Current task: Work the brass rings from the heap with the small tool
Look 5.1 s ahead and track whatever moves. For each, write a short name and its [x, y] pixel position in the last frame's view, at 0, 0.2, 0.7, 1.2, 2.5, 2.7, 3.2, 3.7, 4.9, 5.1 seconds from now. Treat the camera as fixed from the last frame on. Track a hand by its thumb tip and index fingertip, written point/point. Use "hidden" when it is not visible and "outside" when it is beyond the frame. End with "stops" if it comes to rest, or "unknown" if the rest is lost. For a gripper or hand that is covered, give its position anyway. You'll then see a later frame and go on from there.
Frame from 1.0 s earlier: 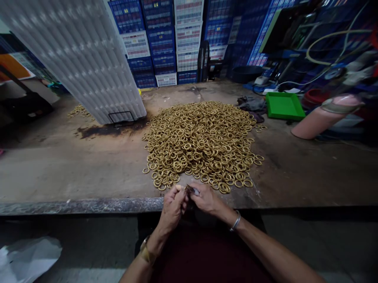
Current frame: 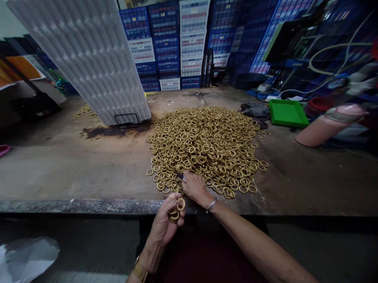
small snips with dark blades: [182, 178] [189, 179] [200, 189] [203, 186] [195, 198] [195, 198] [189, 181] [190, 181] [204, 186] [198, 193]
handful of brass rings: [175, 212] [174, 209] [186, 206] [189, 201] [187, 205] [187, 205] hidden hidden hidden hidden
left hand: [177, 199]/[179, 197] [176, 197]/[178, 199] [188, 192]/[189, 193] [195, 193]/[196, 198] [190, 193]/[189, 201] [189, 194]/[189, 203] [193, 229]/[190, 235] [201, 230]/[198, 230] [191, 191]/[192, 197] [190, 190]/[190, 196]
right hand: [185, 181]/[185, 177] [192, 182]/[190, 179] [196, 190]/[192, 188] [195, 186]/[195, 192] [199, 200]/[194, 201] [197, 201]/[194, 202] [190, 185]/[187, 180] [192, 184]/[189, 181] [197, 186]/[197, 190] [197, 194]/[195, 197]

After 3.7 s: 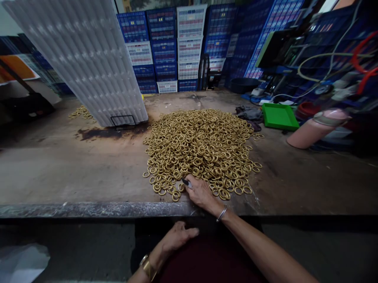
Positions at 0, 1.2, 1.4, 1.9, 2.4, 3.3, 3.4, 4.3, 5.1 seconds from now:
small snips with dark blades: [187, 183] [200, 187] [194, 195] [190, 188] [196, 186] [194, 189] [193, 192] [192, 199] [180, 191]
handful of brass rings: hidden [188, 194] [187, 194] [189, 196] [186, 195] [182, 198] [180, 198] [182, 198] [168, 218]
left hand: [197, 232]/[194, 232] [187, 193]/[188, 199] [186, 192]/[186, 198] [189, 197]/[189, 205] [184, 194]/[184, 199] [183, 193]/[182, 196] [182, 193]/[182, 195] [184, 196]/[183, 199] [167, 208]/[169, 202]
right hand: [188, 186]/[185, 183] [193, 187]/[193, 191] [193, 195]/[191, 199] [193, 193]/[188, 194] [187, 191]/[187, 196] [186, 191]/[183, 190] [185, 192]/[182, 191] [194, 202]/[190, 204] [183, 194]/[177, 189]

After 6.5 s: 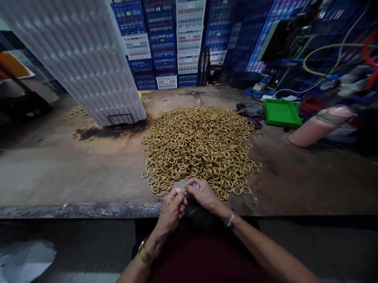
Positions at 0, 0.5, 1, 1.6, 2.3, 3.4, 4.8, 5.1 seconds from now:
small snips with dark blades: [196, 185] [188, 194] [188, 188] [175, 196] [190, 185] [185, 195] [196, 176] [198, 176]
handful of brass rings: [184, 194] [182, 196] [180, 196] [150, 203] hidden [178, 197] [178, 184] [179, 184]
left hand: [184, 191]/[185, 197] [182, 190]/[183, 197] [179, 193]/[180, 199] [150, 191]/[152, 190] unknown
right hand: [188, 186]/[187, 190] [190, 195]/[186, 196] [192, 191]/[186, 190] [180, 201]/[174, 194] [182, 188]/[184, 191] [185, 197]/[184, 200] [188, 175]/[186, 178] [189, 177]/[188, 180]

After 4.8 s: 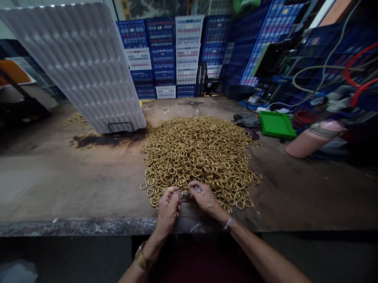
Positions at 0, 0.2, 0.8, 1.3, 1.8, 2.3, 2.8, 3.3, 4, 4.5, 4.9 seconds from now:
small snips with dark blades: [197, 188] [199, 188] [196, 190] [195, 191] [189, 199] [192, 193] [186, 207] [197, 192] [195, 199] [197, 207] [194, 222]
handful of brass rings: [179, 197] [180, 196] [183, 198] [185, 202] [183, 205] [175, 211] [162, 209] [174, 200] [174, 209] [184, 223] [186, 229]
left hand: [179, 191]/[179, 189] [183, 191]/[184, 191] [186, 196]/[188, 198] [186, 197]/[186, 204] [185, 196]/[184, 201] [178, 198]/[179, 204] [163, 198]/[166, 195] [179, 201]/[181, 193] [179, 207]/[181, 210] [186, 215]/[187, 223] [189, 219]/[189, 226]
right hand: [189, 187]/[187, 190] [190, 189]/[189, 192] [187, 191]/[188, 194] [187, 192]/[187, 196] [191, 201]/[188, 204] [192, 197]/[188, 197] [188, 215]/[185, 207] [187, 197]/[190, 197] [184, 200]/[186, 206] [189, 209]/[191, 215] [195, 226]/[192, 229]

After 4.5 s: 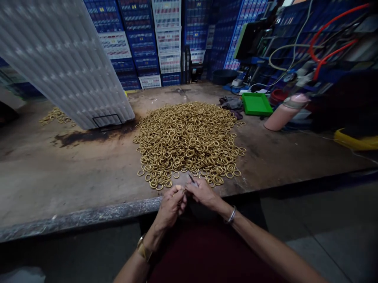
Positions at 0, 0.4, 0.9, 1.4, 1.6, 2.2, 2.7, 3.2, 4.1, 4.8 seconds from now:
small snips with dark blades: [193, 182] [191, 195] [186, 186] [175, 174] [175, 174] [182, 186] [189, 180] [189, 179] [181, 179] [180, 170]
handful of brass rings: [183, 195] [185, 200] [187, 206] [174, 208] [172, 206] [177, 195] [174, 193] [178, 193] [176, 205] [168, 202]
left hand: [184, 188]/[185, 195] [186, 191]/[187, 197] [188, 199]/[189, 206] [175, 194]/[177, 192] [172, 191]/[172, 194] [177, 184]/[179, 187] [180, 187]/[182, 192] [179, 187]/[181, 191] [177, 193]/[177, 200] [169, 189]/[169, 191]
right hand: [186, 184]/[188, 189] [192, 198]/[191, 201] [190, 189]/[185, 188] [178, 177]/[177, 173] [180, 178]/[177, 174] [186, 187]/[180, 183] [181, 183]/[183, 187] [182, 183]/[182, 186] [183, 183]/[179, 181] [181, 174]/[178, 172]

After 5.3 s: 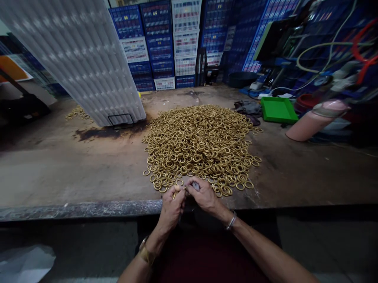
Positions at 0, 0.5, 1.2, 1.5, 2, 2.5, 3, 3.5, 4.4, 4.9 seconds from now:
small snips with dark blades: [196, 186] [194, 185] [191, 194] [189, 196] [188, 197] [185, 182] [185, 181] [202, 181] stops
handful of brass rings: [177, 195] [179, 197] [178, 199] [177, 200] [177, 201] [173, 214] [170, 209] [179, 206] [184, 197] [188, 200]
left hand: [185, 189]/[186, 193] [187, 192]/[187, 194] [182, 191]/[181, 198] [181, 192]/[181, 198] [181, 192]/[180, 200] [176, 199]/[178, 205] [173, 197]/[174, 196] [184, 194]/[182, 192] [190, 191]/[190, 193] [191, 192]/[192, 197]
right hand: [187, 186]/[186, 188] [186, 186]/[187, 191] [188, 196]/[189, 201] [189, 198]/[187, 202] [189, 199]/[187, 202] [184, 185]/[182, 182] [187, 184]/[184, 181] [193, 186]/[194, 186] [193, 184]/[193, 189] [192, 185]/[193, 191]

